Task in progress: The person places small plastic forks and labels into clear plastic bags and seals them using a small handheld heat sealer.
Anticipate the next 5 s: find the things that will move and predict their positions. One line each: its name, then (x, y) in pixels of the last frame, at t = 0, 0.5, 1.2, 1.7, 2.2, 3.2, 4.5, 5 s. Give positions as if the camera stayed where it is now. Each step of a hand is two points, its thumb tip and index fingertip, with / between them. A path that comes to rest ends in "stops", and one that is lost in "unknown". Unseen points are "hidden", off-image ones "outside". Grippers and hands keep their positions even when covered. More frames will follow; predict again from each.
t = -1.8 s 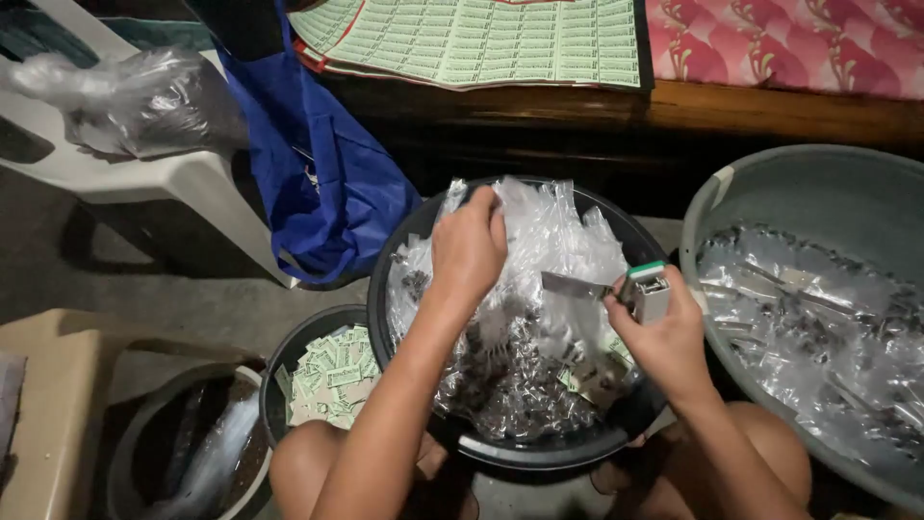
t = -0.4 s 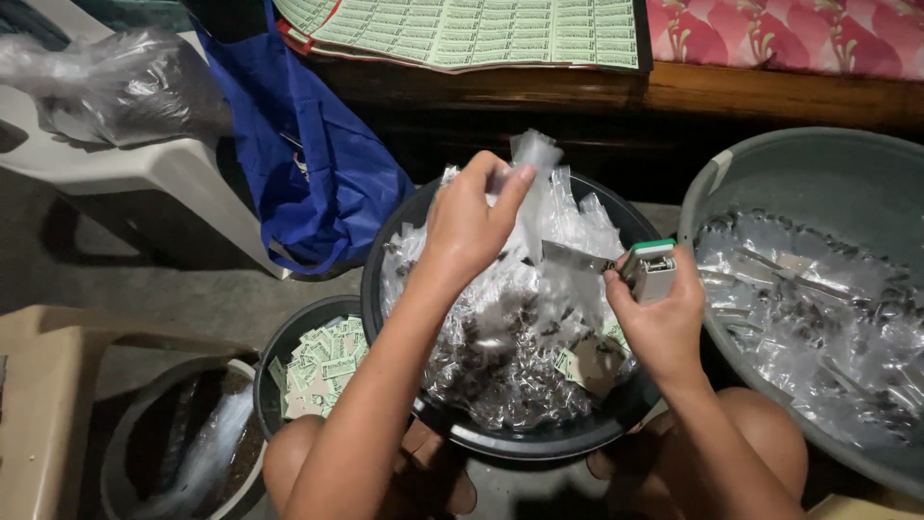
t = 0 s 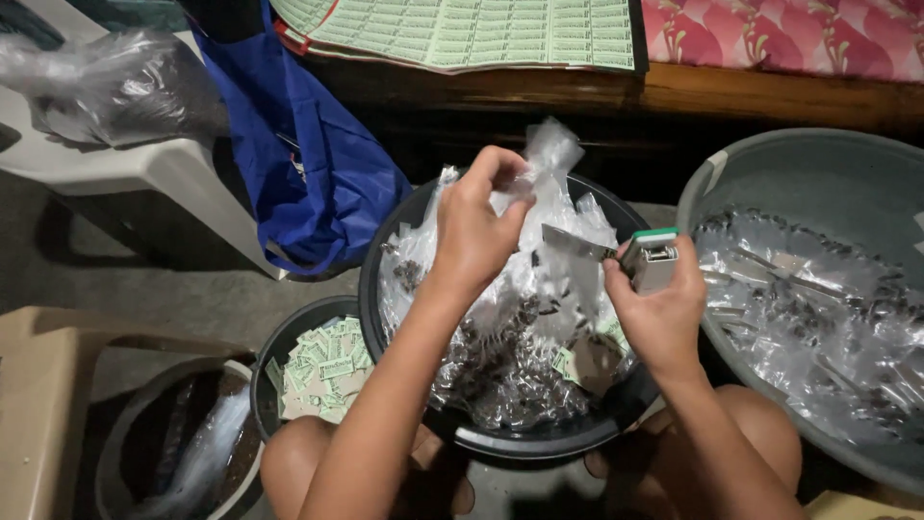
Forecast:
green and white stapler: (651, 259) (627, 268) (645, 258) (679, 247) (613, 230) (595, 252) (613, 285) (609, 299)
green label with clear packets: (577, 248) (571, 270) (569, 296) (554, 286) (560, 300) (562, 316) (541, 309) (570, 334)
left hand: (532, 202)/(524, 169) (561, 221)/(556, 188) (570, 285)/(587, 275) (556, 291)/(553, 265) (581, 305)/(572, 283) (571, 317)/(563, 301) (514, 254)/(510, 200) (566, 348)/(560, 247)
right hand: (612, 259)/(632, 249) (581, 272)/(603, 263) (584, 287)/(610, 261) (623, 231)/(633, 233) (591, 212)/(598, 249) (579, 232)/(581, 261) (575, 323)/(592, 307) (582, 315)/(603, 285)

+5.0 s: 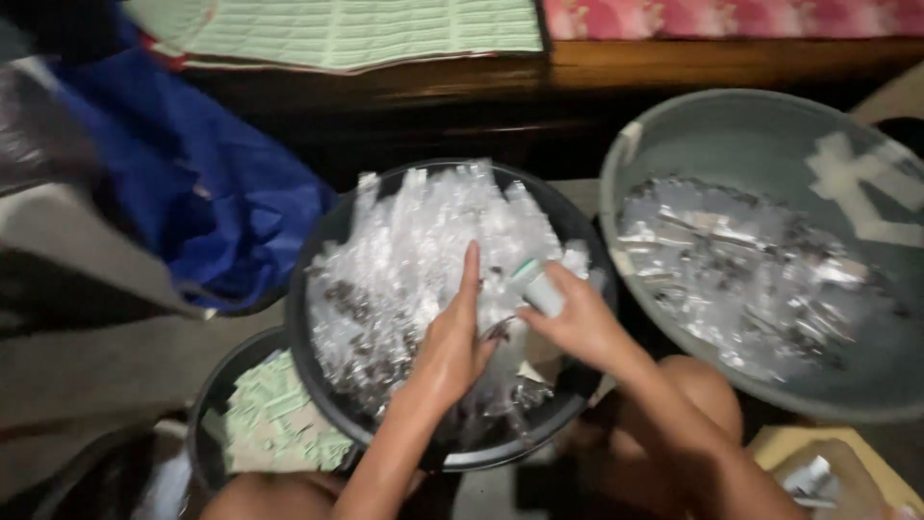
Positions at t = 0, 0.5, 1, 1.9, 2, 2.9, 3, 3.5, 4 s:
green and white stapler: (536, 289) (550, 297) (577, 287) outside outside (634, 244) (573, 251) (627, 206) (604, 230)
green label with clear packets: (501, 332) (514, 346) (534, 348) outside (901, 205) hidden hidden hidden hidden
green label with clear packets: hidden hidden hidden hidden hidden (515, 332) (500, 281) (577, 203) (546, 242)
left hand: (498, 349)/(472, 247) (538, 336)/(444, 250) (555, 369)/(543, 302) (491, 401)/(490, 371) (487, 401)/(488, 369) (532, 342)/(520, 325) (510, 299)/(495, 265) (491, 298)/(483, 298) (491, 285)/(477, 284)
right hand: (512, 310)/(529, 274) (537, 338)/(537, 305) (556, 334)/(561, 311) outside (906, 270)/outside (598, 267)/(615, 247) (536, 277)/(551, 269) (581, 230)/(608, 209) (572, 259)/(592, 238)

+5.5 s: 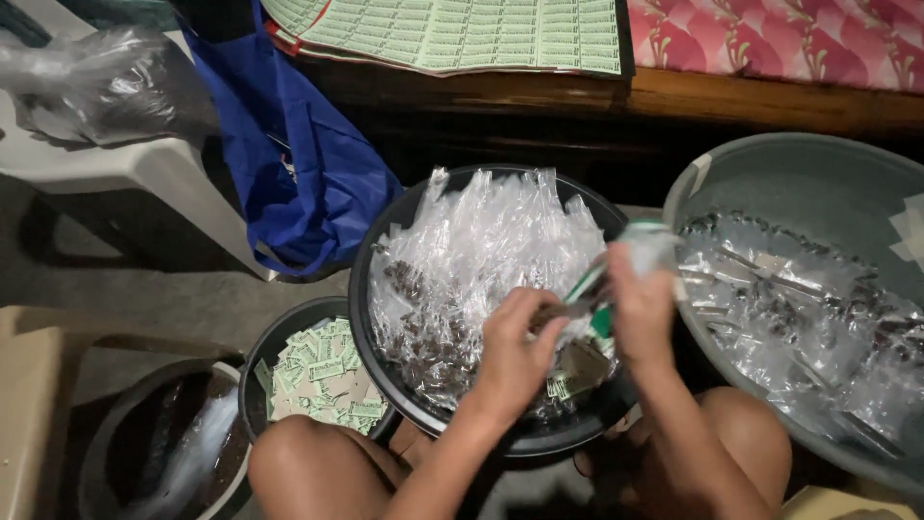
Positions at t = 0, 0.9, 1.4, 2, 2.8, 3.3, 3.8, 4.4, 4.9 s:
green and white stapler: (630, 264) (642, 273) (575, 288) (636, 279) (590, 273) (611, 291) (649, 284) (563, 283) (610, 293)
green label with clear packets: (566, 309) (572, 276) (531, 292) (564, 310) (548, 330) (546, 312) (583, 285) (515, 290) (546, 303)
left hand: (565, 322)/(564, 306) (466, 288)/(459, 292) (499, 269)/(490, 265) (536, 316)/(554, 313) (556, 335)/(553, 318) (530, 313)/(526, 295) (437, 279)/(435, 274) (495, 279)/(480, 264) (548, 308)/(561, 299)
right hand: (609, 245)/(599, 272) (601, 285)/(612, 275) (561, 300)/(569, 280) (585, 308)/(591, 278) (569, 263)/(573, 289) (573, 316)/(586, 297) (615, 293)/(632, 291) (534, 296)/(550, 277) (552, 307)/(579, 287)

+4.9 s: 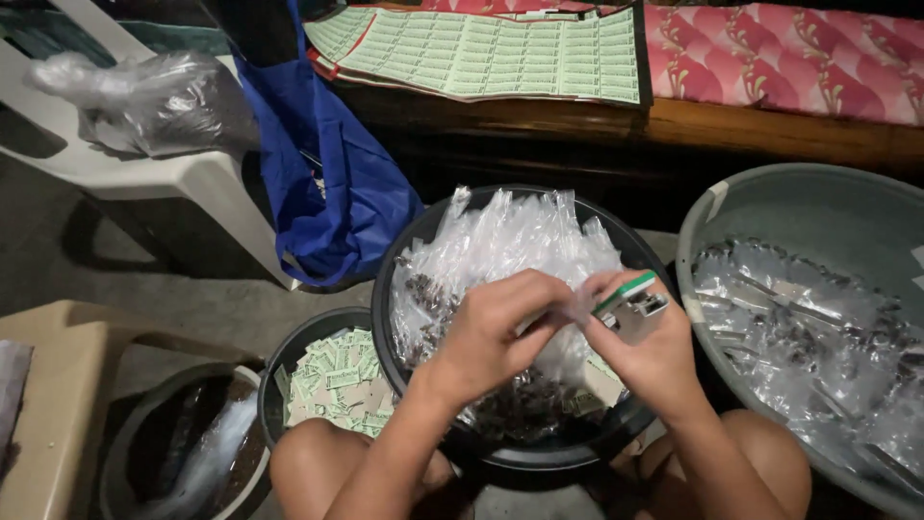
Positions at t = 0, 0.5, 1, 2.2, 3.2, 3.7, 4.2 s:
green and white stapler: (631, 306) (679, 282) (618, 266) (604, 323) (603, 332) (611, 340) (615, 344)
green label with clear packets: (569, 313) (567, 317) (565, 336) (554, 325) (562, 329) (555, 354) (587, 368)
left hand: (571, 317)/(585, 308) (551, 321)/(554, 296) (554, 331)/(546, 315) (582, 361)/(523, 290) (558, 353)/(552, 303) (466, 284)/(470, 253) (594, 371)/(599, 328)
right hand: (574, 318)/(601, 299) (631, 268)/(636, 280) (586, 257)/(600, 281) (571, 334)/(587, 315) (581, 339)/(597, 327) (578, 354)/(593, 344) (618, 370)/(614, 329)

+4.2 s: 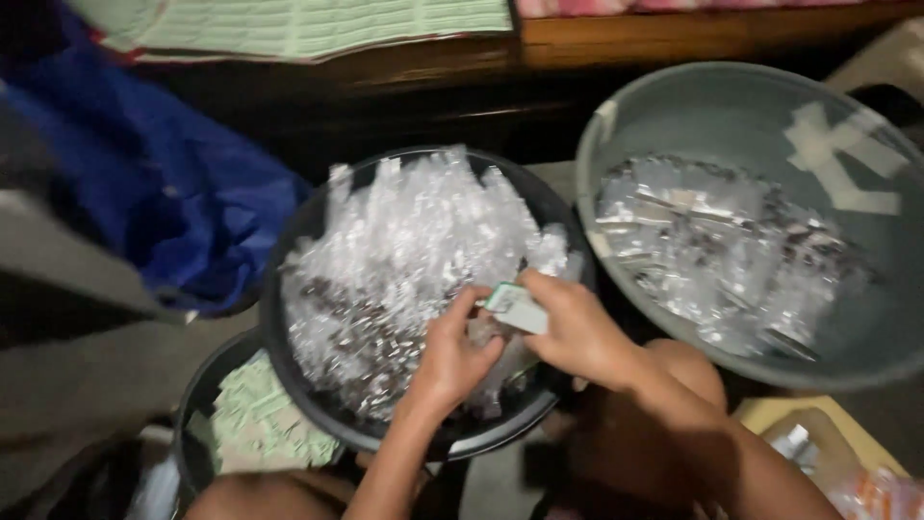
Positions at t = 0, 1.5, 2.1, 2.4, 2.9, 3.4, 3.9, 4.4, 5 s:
green and white stapler: (517, 309) (675, 252) (524, 240) (560, 223) (520, 249) (533, 244) (540, 257) (540, 262) (541, 269)
green label with clear packets: hidden hidden (472, 264) (505, 245) (459, 273) (450, 269) (469, 291) (457, 292) (478, 303)
left hand: (504, 341)/(500, 295) (508, 355)/(516, 328) (463, 287)/(441, 240) (435, 277)/(430, 276) (419, 247)/(405, 248) (427, 297)/(384, 257) (448, 308)/(454, 312) (451, 334)/(423, 248) (437, 307)/(400, 252)
right hand: (525, 336)/(512, 295) (659, 276)/(678, 264) (489, 262)/(505, 245) (524, 247)/(540, 228) (482, 277)/(504, 248) (473, 266)/(498, 251) (484, 280)/(502, 266) (487, 287)/(505, 268) (497, 291)/(515, 273)

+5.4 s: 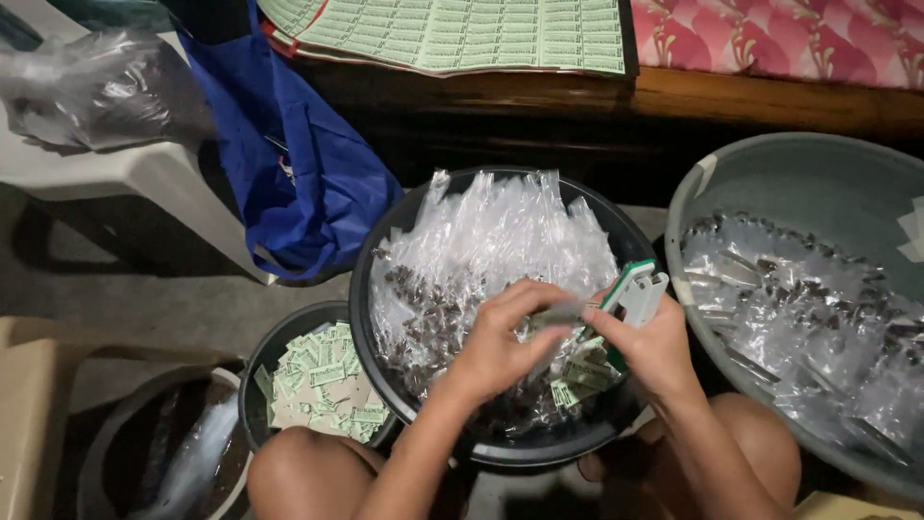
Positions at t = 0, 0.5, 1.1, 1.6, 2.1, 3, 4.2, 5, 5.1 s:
green and white stapler: (632, 298) (637, 304) (605, 285) (642, 278) (670, 279) (629, 273) (587, 279) (760, 281) (763, 284)
green label with clear packets: (563, 315) (554, 329) (559, 347) (561, 289) (600, 284) (548, 281) (559, 362) (688, 253) (687, 256)
left hand: (574, 335)/(575, 304) (557, 339)/(545, 301) (576, 355)/(560, 338) (564, 301)/(554, 283) (491, 328)/(484, 323) (534, 331)/(498, 297) (566, 346)/(559, 337) (547, 305)/(553, 313) (534, 301)/(545, 317)
right hand: (576, 313)/(595, 299) (587, 305)/(606, 300) (587, 268)/(589, 299) (594, 281)/(609, 268) (622, 281)/(647, 274) (574, 276)/(599, 264) (561, 267)/(572, 297) (713, 272)/(747, 265) (715, 276)/(745, 269)

